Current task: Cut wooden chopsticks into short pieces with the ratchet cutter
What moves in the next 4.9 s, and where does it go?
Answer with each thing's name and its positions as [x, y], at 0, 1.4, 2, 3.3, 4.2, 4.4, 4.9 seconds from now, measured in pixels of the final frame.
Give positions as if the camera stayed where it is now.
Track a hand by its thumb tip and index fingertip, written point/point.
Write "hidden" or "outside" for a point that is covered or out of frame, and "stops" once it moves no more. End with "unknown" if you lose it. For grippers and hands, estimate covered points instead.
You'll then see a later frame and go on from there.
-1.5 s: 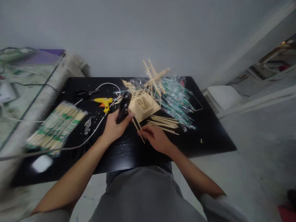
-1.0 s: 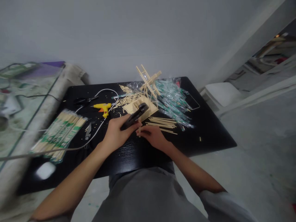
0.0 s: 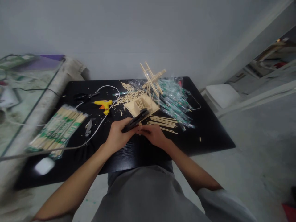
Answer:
black ratchet cutter: [135, 121] [129, 129] [127, 128] [125, 89] [123, 94] [124, 94] [122, 84]
wooden chopstick: [140, 126] [137, 124] [136, 123] [134, 80] [136, 83] [137, 85] [138, 86]
left hand: [140, 127]/[139, 126] [119, 133]/[121, 126] [112, 131]/[118, 125] [127, 89]/[119, 103] [131, 90]/[124, 103] [130, 90]/[123, 103] [122, 83]/[116, 103]
right hand: [137, 132]/[136, 133] [135, 133]/[136, 135] [135, 133]/[137, 135] [139, 90]/[140, 91] [138, 89]/[140, 95] [138, 88]/[140, 94] [138, 89]/[135, 87]

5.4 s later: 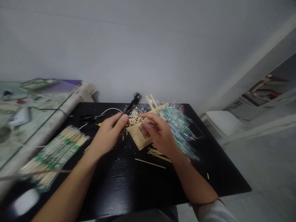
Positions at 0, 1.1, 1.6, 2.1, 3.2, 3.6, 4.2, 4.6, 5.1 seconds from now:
black ratchet cutter: [128, 110] [134, 119] [134, 119] [133, 120] [133, 120] [133, 120] [133, 120] [131, 114] [131, 111]
wooden chopstick: [142, 120] [149, 123] [149, 126] [149, 127] [150, 125] [150, 126] [149, 127] [148, 119] [150, 118]
left hand: [129, 115]/[127, 127] [138, 124]/[126, 119] [138, 125]/[125, 119] [138, 125]/[125, 120] [138, 125]/[125, 120] [138, 125]/[126, 121] [137, 125]/[126, 123] [132, 120]/[126, 129] [131, 119]/[129, 128]
right hand: [144, 123]/[138, 117] [149, 120]/[146, 124] [149, 120]/[145, 126] [149, 120]/[146, 127] [150, 119]/[145, 129] [151, 119]/[146, 130] [149, 118]/[146, 128] [150, 119]/[144, 117] [151, 118]/[148, 114]

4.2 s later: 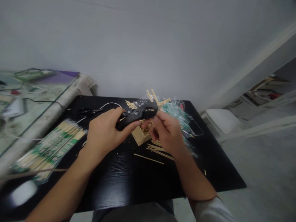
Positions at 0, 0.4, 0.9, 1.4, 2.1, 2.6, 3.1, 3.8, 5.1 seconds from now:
black ratchet cutter: [133, 115] [131, 108] [131, 106] [137, 108] [120, 101] [123, 101] [125, 101] [133, 166] [121, 159]
wooden chopstick: [150, 123] [149, 115] [152, 114] [150, 117] hidden hidden hidden hidden hidden
wooden chopstick: [149, 158] [149, 158] [149, 158] [149, 158] [150, 158] [159, 156] hidden hidden hidden
left hand: [137, 121]/[125, 118] [132, 115]/[125, 125] [132, 114]/[128, 123] [137, 118]/[133, 124] [118, 105]/[132, 116] [122, 106]/[133, 117] [124, 107]/[134, 118] [135, 172]/[133, 159] [64, 150]/[61, 148]
right hand: [151, 113]/[147, 124] [151, 114]/[145, 113] [152, 114]/[149, 109] [148, 115]/[148, 111] [146, 158]/[141, 158] [158, 155]/[155, 154] [162, 153]/[160, 141] [156, 157]/[153, 157] [153, 158]/[151, 157]

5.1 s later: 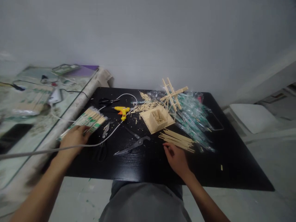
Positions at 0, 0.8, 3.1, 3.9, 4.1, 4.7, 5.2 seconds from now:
black-handled scissors: [103, 139] [103, 139] [96, 179] [131, 153] [131, 153] [131, 155] [128, 158]
wooden chopstick: hidden [40, 185] [166, 156] [170, 161] [166, 165] [164, 171] [157, 175]
wooden chopstick: hidden [40, 187] [167, 156] [171, 161] [167, 165] [165, 171] [158, 175]
clear and green chopstick wrapper: hidden [61, 182] [168, 168] [175, 169] [165, 172] [164, 175] [157, 180]
left hand: [90, 131]/[88, 130] [51, 180]/[50, 180] [99, 185]/[99, 182] [126, 163]/[121, 163] [125, 162]/[121, 163] [126, 164]/[119, 163] [120, 166]/[114, 164]
right hand: [165, 147]/[163, 146] [165, 147]/[163, 146] [164, 140]/[159, 139] [160, 153]/[157, 141] [163, 147]/[157, 141] [160, 149]/[159, 139] [156, 156]/[153, 143]

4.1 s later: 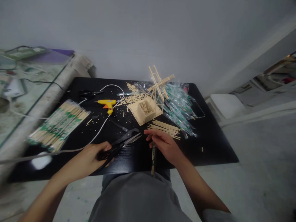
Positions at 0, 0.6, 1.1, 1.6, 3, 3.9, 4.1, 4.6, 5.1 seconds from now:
black-handled scissors: [118, 147] [117, 149] [113, 152] [114, 150] [99, 161] [72, 138] [75, 137] [78, 131] [78, 131]
wooden chopstick: [154, 154] [152, 160] [145, 165] [146, 162] [149, 158] [155, 133] [156, 134] [153, 136] [139, 137]
wooden chopstick: [154, 154] [153, 159] [146, 164] [147, 162] [150, 158] [156, 134] [156, 134] [153, 136] [138, 139]
clear and green chopstick wrapper: [153, 160] [152, 163] [145, 169] [147, 168] [150, 164] [154, 138] [155, 139] [153, 141] [153, 144]
left hand: [113, 156]/[109, 158] [113, 158]/[106, 159] [108, 161]/[100, 160] [106, 159]/[100, 159] [96, 169]/[86, 171] [75, 142]/[67, 147] [75, 142]/[67, 147] [113, 164]/[114, 166] [124, 130]/[124, 132]
right hand: [151, 137]/[145, 132] [148, 139]/[147, 130] [144, 147]/[141, 134] [141, 152]/[136, 134] [146, 147]/[144, 131] [157, 126]/[155, 124] [157, 126]/[154, 125] [152, 134]/[148, 132] [148, 142]/[144, 143]

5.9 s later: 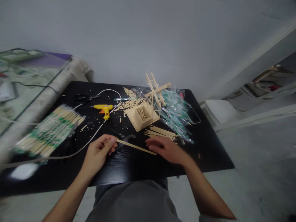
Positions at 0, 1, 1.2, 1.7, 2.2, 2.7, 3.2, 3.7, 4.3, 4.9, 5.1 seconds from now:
black ratchet cutter: [123, 139] [120, 143] [119, 137] [112, 127] [120, 118] [128, 126] [131, 129] [133, 132] stops
wooden chopstick: [136, 147] [140, 159] [141, 166] [143, 157] stops
wooden chopstick: [136, 148] [139, 154] [138, 161] [142, 142] [142, 130] [141, 130] [144, 129] stops
left hand: [117, 138]/[117, 142] [119, 148]/[120, 136] [116, 142]/[115, 134] [120, 132]/[118, 137] [124, 125]/[122, 125] [126, 131]/[127, 129] [127, 134]/[129, 129] [128, 136]/[130, 130] [128, 137]/[131, 131] [128, 138]/[131, 133] [127, 137]/[129, 134]
right hand: [150, 144]/[147, 142] [152, 145]/[148, 146] [148, 149]/[144, 150] [146, 146]/[139, 145] [140, 131]/[136, 129] [144, 134]/[138, 127] [146, 133]/[140, 126] [147, 134]/[141, 128] [147, 133]/[141, 134] [145, 130]/[142, 134] [145, 130]/[143, 136]

